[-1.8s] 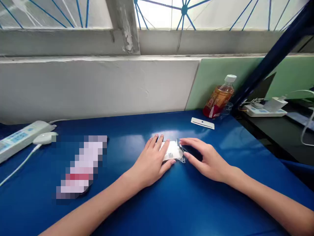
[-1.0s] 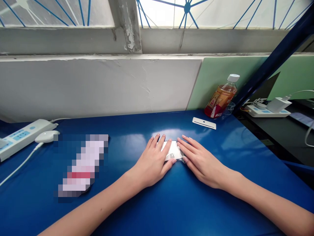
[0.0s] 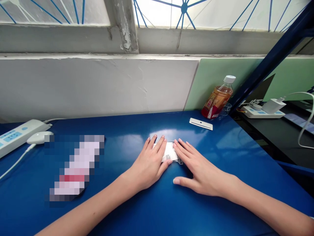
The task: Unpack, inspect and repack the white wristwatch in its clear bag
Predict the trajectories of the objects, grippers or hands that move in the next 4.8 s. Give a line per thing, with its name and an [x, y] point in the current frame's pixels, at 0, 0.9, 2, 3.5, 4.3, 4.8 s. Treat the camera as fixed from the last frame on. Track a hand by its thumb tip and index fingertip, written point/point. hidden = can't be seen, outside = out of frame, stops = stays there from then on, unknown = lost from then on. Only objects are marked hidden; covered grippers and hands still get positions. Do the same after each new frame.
white wristwatch: hidden hidden [175, 155] [174, 155] [174, 154] [173, 149]
clear plastic bag with white label: [170, 152] [173, 151] [177, 160] [175, 160] [175, 159] [172, 153]
left hand: [172, 160]/[169, 142] [166, 161]/[169, 137] [171, 175]/[171, 142] [173, 178]/[169, 143] [172, 175]/[169, 141] [161, 152]/[165, 142]
right hand: [175, 183]/[171, 146] [191, 150]/[184, 149] [185, 171]/[176, 143] [184, 175]/[178, 141] [183, 175]/[177, 141] [185, 155]/[181, 146]

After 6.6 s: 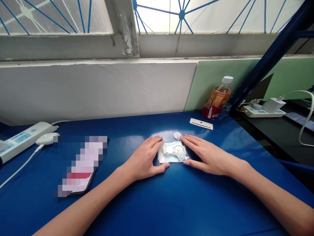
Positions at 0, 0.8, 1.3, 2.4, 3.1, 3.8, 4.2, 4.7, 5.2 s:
left hand: [168, 166]/[166, 144] [166, 158]/[167, 150] [170, 164]/[169, 139] [168, 162]/[170, 143] [172, 163]/[172, 143] [171, 163]/[172, 144] [164, 160]/[166, 143] [171, 162]/[167, 142] [169, 162]/[169, 143]
right hand: [186, 163]/[179, 139] [188, 157]/[179, 151] [187, 144]/[183, 137] [183, 156]/[177, 142] [186, 150]/[178, 141] [191, 151]/[177, 140] [187, 147]/[182, 143] [183, 157]/[178, 148] [183, 156]/[177, 150]

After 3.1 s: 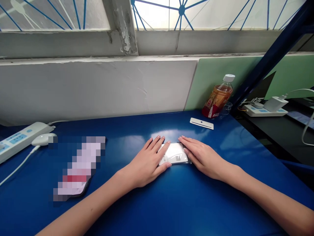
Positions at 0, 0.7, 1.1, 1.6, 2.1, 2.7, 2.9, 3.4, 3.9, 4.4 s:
white wristwatch: hidden hidden hidden hidden hidden [185, 151] [186, 153] [190, 141] [207, 135] [201, 137]
left hand: [172, 165]/[172, 143] [171, 164]/[172, 144] [164, 161]/[166, 143] [171, 163]/[167, 143] [169, 163]/[169, 144] [167, 163]/[167, 145] [171, 166]/[169, 143] [171, 163]/[168, 146] [172, 165]/[169, 143] [174, 167]/[169, 144]
right hand: [186, 151]/[178, 141] [192, 151]/[177, 141] [188, 147]/[182, 144] [183, 158]/[178, 149] [183, 157]/[177, 151] [188, 158]/[181, 145] [185, 161]/[177, 149] [196, 144]/[188, 137] [203, 132]/[203, 137] [203, 124]/[187, 124]

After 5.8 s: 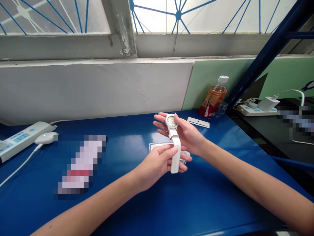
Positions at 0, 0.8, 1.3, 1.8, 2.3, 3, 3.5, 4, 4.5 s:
left hand: [180, 146]/[188, 151] [177, 147]/[186, 156] [180, 147]/[190, 158] [178, 143]/[190, 152] [175, 143]/[185, 151] [173, 142]/[184, 152] [174, 144]/[187, 152] [173, 145]/[186, 152] [175, 148]/[187, 153]
right hand: [173, 113]/[161, 113] [172, 118]/[157, 123] [177, 112]/[157, 123] [180, 110]/[157, 125] [173, 117]/[157, 125] [179, 110]/[159, 125] stops

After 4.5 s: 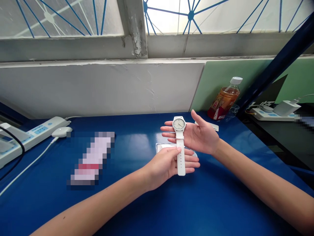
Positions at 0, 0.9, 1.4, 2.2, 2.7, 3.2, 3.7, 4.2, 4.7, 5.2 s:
left hand: [183, 148]/[195, 154] [170, 134]/[193, 148] [165, 128]/[197, 149] [186, 146]/[190, 142] [187, 146]/[194, 148] [186, 149]/[197, 150] [182, 147]/[194, 150] [178, 141]/[195, 151] [171, 134]/[190, 144] [165, 131]/[191, 145]
right hand: [189, 112]/[167, 124] [193, 110]/[169, 122] [192, 111]/[168, 124] [187, 113]/[181, 119] [180, 124]/[170, 123] [180, 125]/[171, 122] [192, 110]/[171, 124] stops

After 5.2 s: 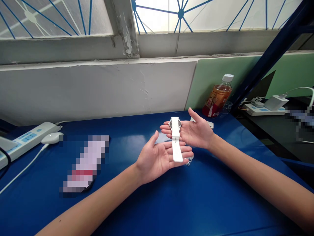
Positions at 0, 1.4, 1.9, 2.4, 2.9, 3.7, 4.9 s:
white wristwatch: [176, 136] [176, 134] [174, 132] [169, 133] [187, 137] [188, 143] [182, 146]
clear plastic bag with white label: [162, 148] [162, 148] [162, 148] [162, 148] [170, 154] [169, 149] [170, 150]
left hand: [160, 131]/[187, 144] [180, 145]/[186, 147] [176, 142]/[181, 146] [168, 136]/[171, 146] [175, 159]/[174, 139] [171, 156]/[172, 141] [172, 159]/[171, 142]
right hand: [188, 108]/[165, 123] [188, 106]/[166, 124] [189, 106]/[170, 118] [171, 131]/[165, 126] [190, 135]/[187, 131] [194, 139]/[190, 140] [192, 148]/[186, 147]

